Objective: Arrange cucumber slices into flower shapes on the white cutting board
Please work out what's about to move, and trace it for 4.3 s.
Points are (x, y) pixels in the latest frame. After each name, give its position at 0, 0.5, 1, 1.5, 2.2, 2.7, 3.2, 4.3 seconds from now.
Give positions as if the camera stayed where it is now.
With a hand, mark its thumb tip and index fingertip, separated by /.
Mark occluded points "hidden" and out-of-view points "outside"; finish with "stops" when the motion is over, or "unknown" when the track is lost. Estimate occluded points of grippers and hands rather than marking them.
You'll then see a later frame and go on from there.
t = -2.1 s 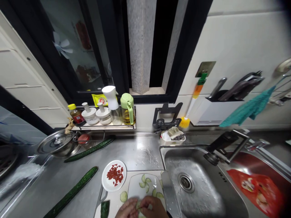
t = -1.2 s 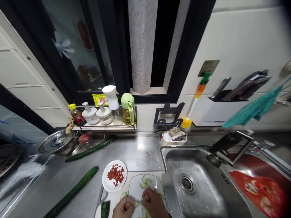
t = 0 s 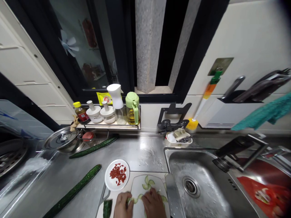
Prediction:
small stack of cucumber slices: (126, 197) (126, 197) (126, 197) (127, 196) (128, 198) (136, 203) (140, 210) hidden
left hand: (130, 198)/(132, 196) (123, 198)/(121, 194) (124, 200)/(123, 196) (124, 199)/(125, 198) (124, 199)/(126, 201) (133, 205)/(133, 202) (134, 200)/(138, 207) (133, 194)/(135, 196)
right hand: (143, 200)/(142, 200) (144, 204)/(144, 201) (145, 204)/(146, 205) (145, 207)/(146, 207) (147, 210)/(145, 208) (141, 206)/(136, 198) (146, 212)/(143, 211) (144, 205)/(140, 205)

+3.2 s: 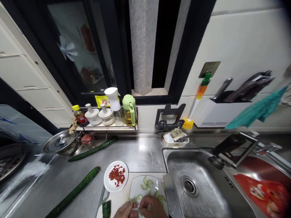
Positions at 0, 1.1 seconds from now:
left hand: (133, 199)/(137, 207) (132, 194)/(133, 196)
right hand: (144, 211)/(141, 211) (143, 205)/(139, 205)

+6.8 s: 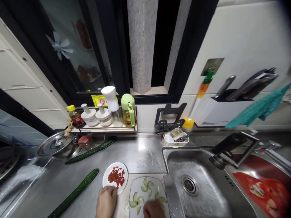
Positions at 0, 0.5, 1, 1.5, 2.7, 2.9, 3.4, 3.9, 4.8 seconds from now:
red goji berry: hidden (115, 187) (136, 188) hidden hidden hidden (147, 184) (147, 184) hidden
left hand: (114, 189)/(117, 192) (114, 186)/(115, 192) (134, 187)/(135, 191) (146, 187)/(149, 189) (145, 187)/(147, 188) (145, 186)/(148, 188) (144, 184)/(147, 187) (146, 183)/(146, 188) (144, 186)/(148, 189)

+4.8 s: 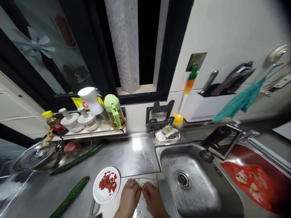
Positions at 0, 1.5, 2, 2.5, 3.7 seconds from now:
right hand: (144, 189)/(142, 193) (155, 208)/(154, 210) unknown

